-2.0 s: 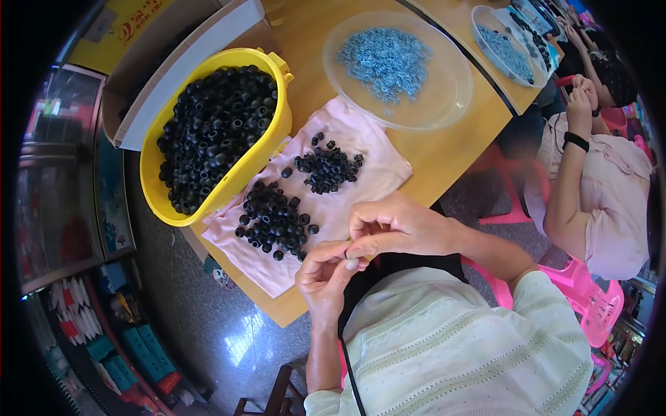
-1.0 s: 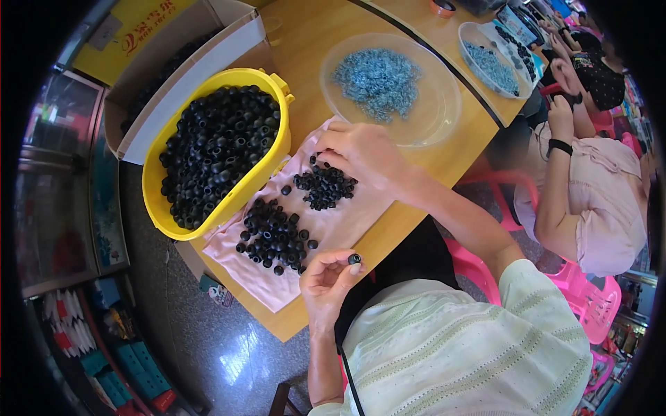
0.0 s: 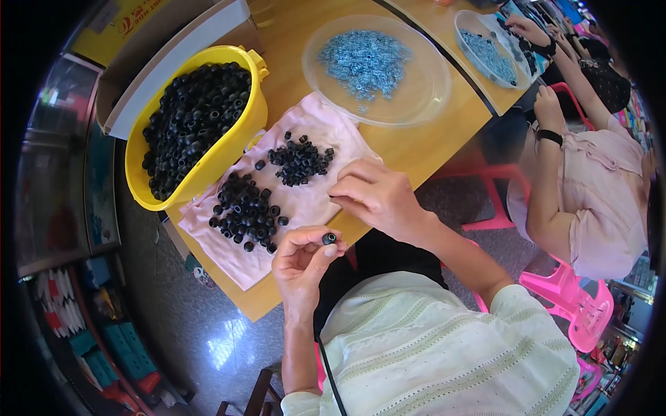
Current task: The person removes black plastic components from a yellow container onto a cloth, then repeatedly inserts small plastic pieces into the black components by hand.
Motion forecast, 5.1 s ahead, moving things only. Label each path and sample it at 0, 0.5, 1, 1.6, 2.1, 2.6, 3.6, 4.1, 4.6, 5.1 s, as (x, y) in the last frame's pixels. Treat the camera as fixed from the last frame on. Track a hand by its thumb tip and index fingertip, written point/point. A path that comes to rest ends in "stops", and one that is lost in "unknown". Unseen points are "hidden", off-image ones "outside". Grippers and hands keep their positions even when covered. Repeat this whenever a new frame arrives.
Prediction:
black plastic cap: (329, 239) (320, 244) (315, 241) (314, 243) (322, 250) (317, 248) (219, 155) hidden hidden hidden
black plastic cap: (260, 164) (260, 164) (260, 164) (260, 164) (260, 164) (260, 164) (260, 164) (261, 167) (287, 219) (309, 221)
small black plastic insert: hidden (332, 199) (332, 204) (327, 227) (323, 241) (319, 244) hidden hidden hidden hidden
left hand: (334, 249)/(322, 235) (325, 252)/(315, 241) (318, 247)/(310, 236) (315, 251)/(309, 241) (321, 259)/(315, 244) (316, 259)/(311, 248) (220, 164)/(211, 148) (148, 127)/(135, 107) (280, 240)/(285, 225) (312, 234)/(303, 224)
right hand: (339, 203)/(339, 195) (342, 200)/(339, 191) (340, 205)/(339, 197) (339, 230)/(336, 220) (336, 245)/(326, 233) (335, 252)/(323, 239) (317, 215)/(307, 191) (275, 176)/(275, 163) (295, 231)/(287, 208) (333, 228)/(329, 216)

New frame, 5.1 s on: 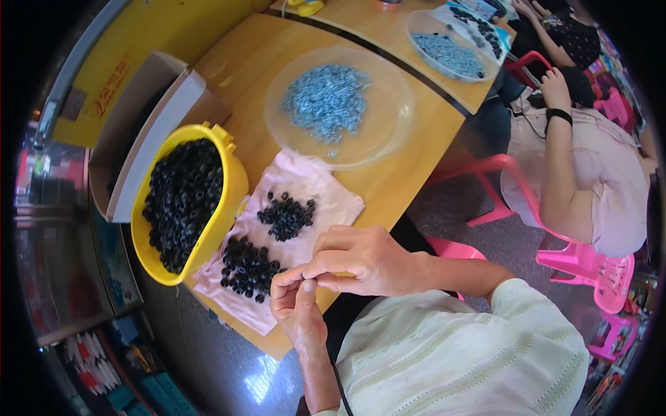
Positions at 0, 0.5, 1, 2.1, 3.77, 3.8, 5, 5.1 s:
black plastic cap: (304, 271) (321, 266) (312, 272) (314, 267) (316, 289) (316, 289) (315, 281) (316, 280)
tiny light blue piece: hidden (331, 152) (329, 207) (317, 266) hidden hidden hidden hidden
left hand: (310, 281)/(300, 274) (323, 272)/(313, 266) (318, 279)/(307, 270) (316, 273)/(309, 260) (327, 293)/(313, 280) (327, 293)/(313, 280) (317, 288)/(311, 278) (320, 287)/(312, 278)
right hand: (324, 275)/(317, 268) (342, 154)/(344, 146) (340, 205)/(339, 198) (331, 249)/(316, 237) (333, 282)/(323, 277) (333, 282)/(322, 278) (330, 280)/(314, 269) (331, 281)/(317, 270)

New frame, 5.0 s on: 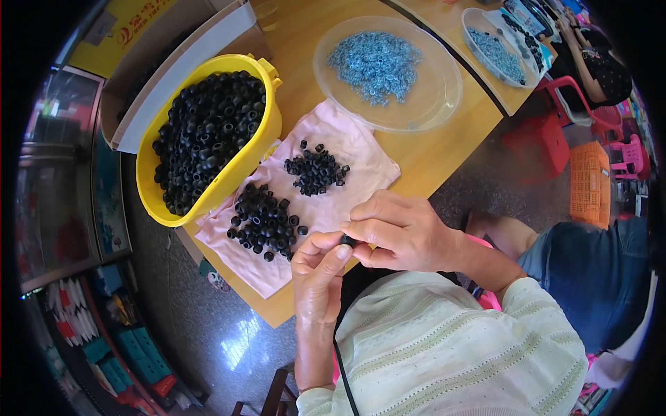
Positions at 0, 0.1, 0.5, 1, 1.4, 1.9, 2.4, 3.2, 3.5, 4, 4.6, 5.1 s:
black plastic cap: (348, 241) (348, 241) (328, 228) hidden hidden hidden hidden hidden hidden hidden hidden hidden
black plastic cap: (302, 230) (302, 230) (302, 230) (302, 230) (302, 230) (302, 230) (328, 234) (342, 229) (337, 231) (338, 240) (349, 244) (352, 234)
tiny light blue piece: hidden hidden hidden hidden hidden hidden hidden (399, 110) (354, 219) (341, 239) (348, 236) (353, 235)
left hand: (344, 250)/(338, 239) (346, 250)/(339, 239) (326, 237)/(315, 223) (107, 87)/(96, 80) (270, 236)/(268, 219) (300, 246)/(300, 231) (324, 244)/(322, 233) (340, 237)/(332, 224) (334, 239)/(328, 222) (339, 249)/(329, 233) (352, 251)/(347, 238) (354, 240)/(347, 229)
right hand: (358, 244)/(348, 228) (358, 246)/(350, 230) (346, 240)/(340, 213) (357, 179)/(354, 164) (357, 185)/(355, 174) (407, 139)/(408, 133) (412, 125)/(410, 121) (408, 111)/(406, 111) (371, 213)/(365, 205) (357, 239)/(351, 234) (358, 245)/(360, 235) (359, 171)/(353, 161)

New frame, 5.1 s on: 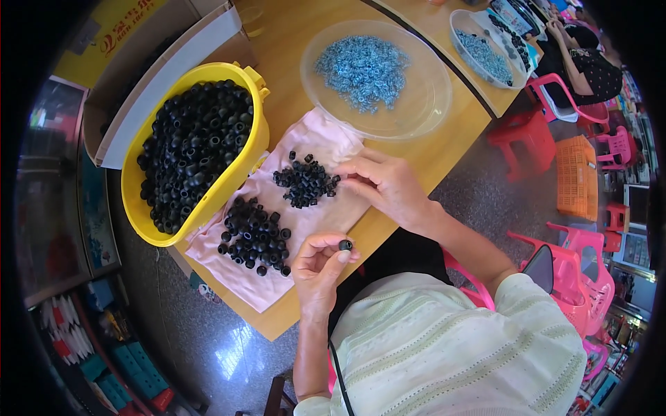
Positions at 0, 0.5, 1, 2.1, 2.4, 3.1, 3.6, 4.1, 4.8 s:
black plastic cap: (346, 245) (339, 254) (350, 286) (358, 265) (362, 264) (367, 262) (365, 251) (375, 263) (375, 273)
small black plastic insert: (337, 178) (346, 234) (350, 270) (347, 255) (346, 251) hidden hidden (355, 252) (362, 264)
left hand: (347, 251)/(339, 240) (337, 258)/(329, 245) (343, 279)/(334, 263) (337, 269)/(338, 253) (343, 268)/(333, 257) (346, 266)/(340, 257) (343, 257)/(334, 251) (355, 273)/(338, 263) (363, 280)/(342, 268)
right hand: (348, 181)/(342, 171) (358, 235)/(349, 223) (364, 271)/(353, 264) (358, 265)/(349, 248) (364, 257)/(357, 247) (362, 268)/(361, 254) (358, 261)/(354, 243) (372, 261)/(367, 252) (379, 265)/(369, 257)

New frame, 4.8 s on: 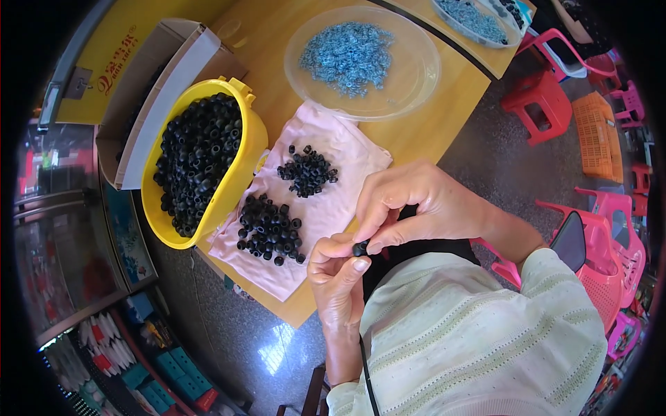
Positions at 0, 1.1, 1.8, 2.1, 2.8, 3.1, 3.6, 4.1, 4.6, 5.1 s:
black plastic cap: (359, 250) (359, 246) (357, 250) (360, 254) (358, 253) (355, 251) (356, 250) (352, 244) (352, 236) (344, 221)
small black plastic insert: (364, 244) hidden hidden hidden hidden (357, 243) (357, 242) (353, 238) hidden hidden
left hand: (369, 260)/(347, 250) (358, 258)/(345, 248) (359, 261)/(342, 250) (363, 264)/(345, 252) (365, 264)/(346, 254) (359, 262)/(344, 252) (352, 263)/(347, 247) (347, 252)/(345, 243) (351, 246)/(342, 238) (344, 231)/(333, 224)
right hand: (378, 244)/(366, 236) (376, 243)/(364, 238) (374, 248)/(364, 240) (379, 253)/(365, 245) (374, 252)/(364, 248) (370, 247)/(358, 242) (369, 244)/(358, 241) (367, 249)/(354, 238) (363, 237)/(352, 227) (356, 227)/(347, 215)

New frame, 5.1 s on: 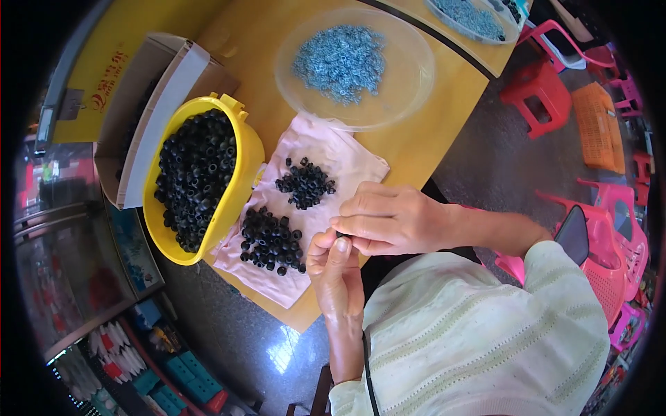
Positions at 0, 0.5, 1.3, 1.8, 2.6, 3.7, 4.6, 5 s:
black plastic cap: (342, 234) (336, 236) (343, 236) (336, 262) hidden (354, 282) (323, 317) (274, 301)
left hand: (343, 242)/(331, 236) (335, 244)/(328, 233) (342, 244)/(336, 235) (335, 268)/(330, 257) (348, 269)/(356, 260) (359, 284)/(345, 278) (324, 319)/(313, 317) (277, 303)/(268, 299)
right hand: (354, 239)/(344, 229) (352, 240)/(338, 225) (353, 244)/(341, 231) (356, 265)/(338, 259) (368, 270)/(362, 257) (361, 277)/(356, 275) (389, 304)/(378, 298) (401, 277)/(392, 274)

